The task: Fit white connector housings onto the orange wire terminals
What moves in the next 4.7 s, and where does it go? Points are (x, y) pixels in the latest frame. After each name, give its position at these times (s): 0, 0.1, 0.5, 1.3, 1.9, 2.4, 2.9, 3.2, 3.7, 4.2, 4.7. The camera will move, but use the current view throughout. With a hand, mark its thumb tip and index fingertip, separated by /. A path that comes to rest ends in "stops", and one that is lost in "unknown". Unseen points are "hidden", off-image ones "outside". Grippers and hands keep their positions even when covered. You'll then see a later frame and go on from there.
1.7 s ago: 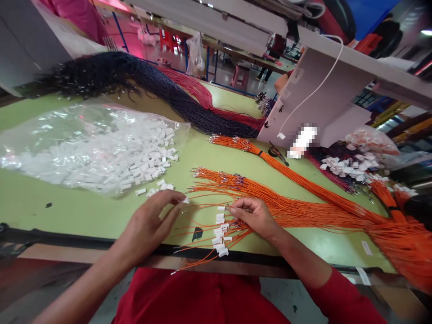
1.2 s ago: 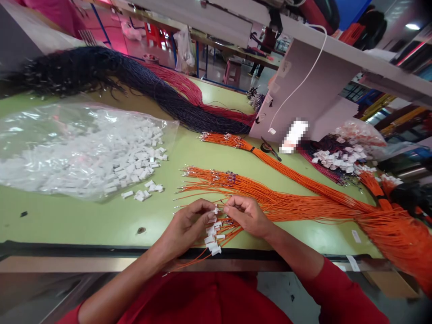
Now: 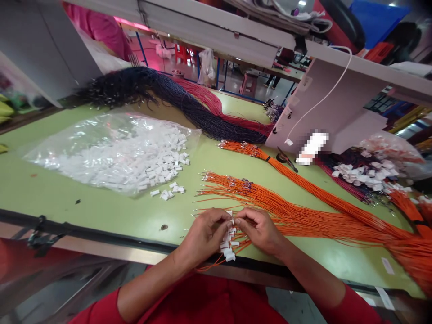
small bunch of orange wires: (242, 229) (244, 225) (242, 225) (244, 225) (244, 228) (243, 227) (244, 223) (244, 226) (247, 226) (249, 209) (245, 210)
white connector housing: (182, 190) (182, 190) (180, 190) (229, 210) (233, 215) (235, 217) (226, 232) stops
left hand: (232, 223)/(236, 225) (219, 217)/(226, 217) (180, 190)/(184, 191) (228, 208)/(226, 203) (234, 212)/(231, 217) (238, 215)/(235, 221) (219, 208)/(228, 205) (216, 216)/(225, 214) (219, 228)/(222, 232) stops
right hand: (236, 219)/(234, 225) (240, 212)/(236, 212) (241, 209)/(235, 216) (237, 217)/(236, 219) (240, 219)/(241, 226) (239, 220)/(239, 226) (240, 212)/(236, 210) (239, 222)/(235, 225) (243, 221)/(241, 219) (247, 205)/(246, 204) (240, 207)/(239, 209)

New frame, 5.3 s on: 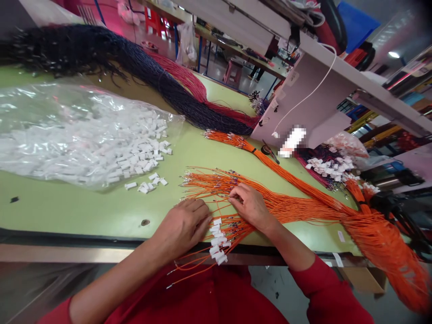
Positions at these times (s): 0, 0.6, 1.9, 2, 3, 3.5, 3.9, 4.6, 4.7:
left hand: (211, 216)/(208, 222) (208, 213)/(213, 217) (200, 196)/(202, 200) (198, 198)/(201, 201) (199, 210)/(202, 217) (210, 211)/(219, 210) (209, 211)/(216, 208) (212, 207)/(215, 207) (213, 207)/(214, 208)

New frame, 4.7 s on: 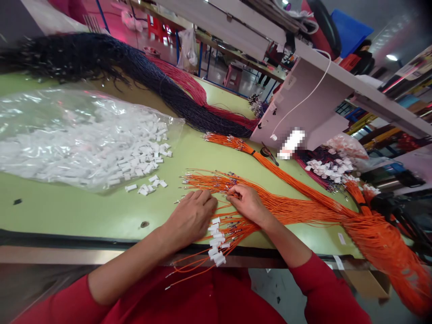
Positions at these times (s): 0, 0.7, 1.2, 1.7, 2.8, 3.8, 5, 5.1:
small bunch of orange wires: (229, 196) (227, 198) (229, 203) (228, 204) (232, 202) (232, 207) (230, 204) (231, 203)
white connector housing: hidden hidden hidden hidden (206, 200) (225, 205) (218, 213) (218, 213)
white connector housing: hidden hidden hidden hidden (165, 180) (165, 180) (178, 184) (190, 192)
left hand: (212, 209)/(213, 210) (210, 212)/(212, 212) (220, 204)/(218, 210) (173, 184)/(167, 188) (202, 199)/(205, 201) (224, 206)/(225, 208) (178, 188)/(182, 185) (193, 193)/(194, 191)
right hand: (227, 196)/(229, 198) (226, 202)/(229, 203) (227, 205)/(231, 207) (226, 206)/(231, 209) (228, 204)/(232, 207) (225, 207)/(230, 209) (226, 205)/(228, 206) (227, 204)/(227, 206)

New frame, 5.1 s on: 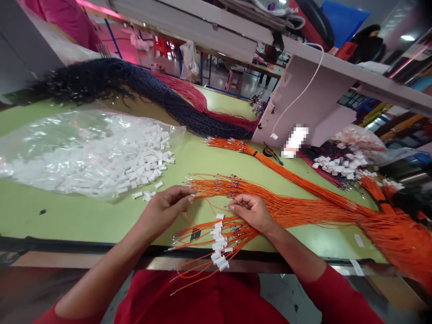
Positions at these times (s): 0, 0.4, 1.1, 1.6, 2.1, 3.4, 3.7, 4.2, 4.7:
white connector housing: (190, 197) (222, 206) (227, 208) (225, 211) (228, 210) (219, 211) stops
white connector housing: hidden hidden hidden hidden hidden (169, 187) (170, 190) (175, 193) (203, 199)
left hand: (194, 197)/(196, 195) (224, 203)/(222, 201) (230, 205)/(223, 208) (225, 211)/(223, 215) (228, 209)/(227, 212) (166, 191)/(170, 192) (159, 193)/(175, 189) (171, 192)/(180, 194) (203, 202)/(205, 200)
right hand: (228, 207)/(229, 209) (229, 205)/(232, 207) (229, 207)/(232, 209) (228, 208)/(230, 209) (225, 217)/(232, 210) (232, 209)/(236, 211) stops

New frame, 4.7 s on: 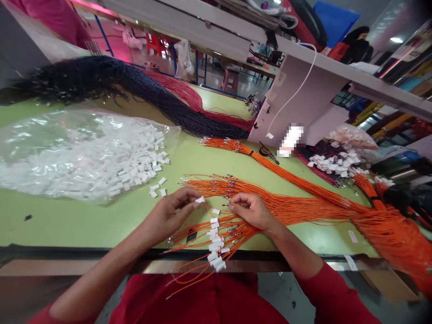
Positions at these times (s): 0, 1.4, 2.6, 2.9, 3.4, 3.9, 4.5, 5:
white connector housing: (200, 200) (223, 207) (216, 210) hidden hidden hidden hidden hidden
white connector housing: (163, 192) (163, 192) (205, 203) (215, 205) (220, 208) (221, 209) (220, 219) (218, 218)
left hand: (199, 203)/(201, 201) (223, 208)/(227, 211) (174, 195)/(174, 194) (216, 207)/(216, 205) (220, 208)/(221, 209) (222, 210)/(225, 210) (213, 219)/(220, 224) (164, 192)/(169, 188)

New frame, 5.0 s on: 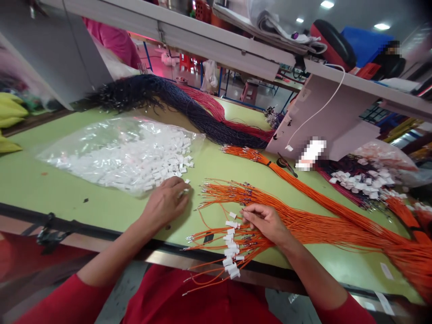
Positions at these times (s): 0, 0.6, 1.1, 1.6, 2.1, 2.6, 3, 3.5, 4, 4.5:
small bunch of orange wires: (245, 212) (247, 212) (247, 216) (246, 219) (246, 220) (250, 228) (250, 228) (250, 228) (245, 222) (244, 218)
white connector housing: (186, 182) (193, 179) (239, 213) (241, 215) (240, 217) (240, 224) hidden hidden hidden hidden
left hand: (187, 192)/(191, 190) (193, 181)/(191, 184) (237, 214)/(238, 215) (239, 215)/(240, 218) (237, 216)/(240, 220) (238, 224)/(242, 227) (240, 227)/(245, 230) (239, 240)/(246, 248) (216, 207)/(223, 207) (218, 212)/(221, 218)
right hand: (243, 213)/(240, 215) (246, 210)/(245, 217) (245, 216)/(245, 220) (246, 219)/(245, 225) (247, 220)/(246, 226) (264, 197)/(262, 202) (270, 193)/(267, 199) (246, 210)/(241, 204) (241, 218)/(241, 221) (243, 216)/(239, 216)

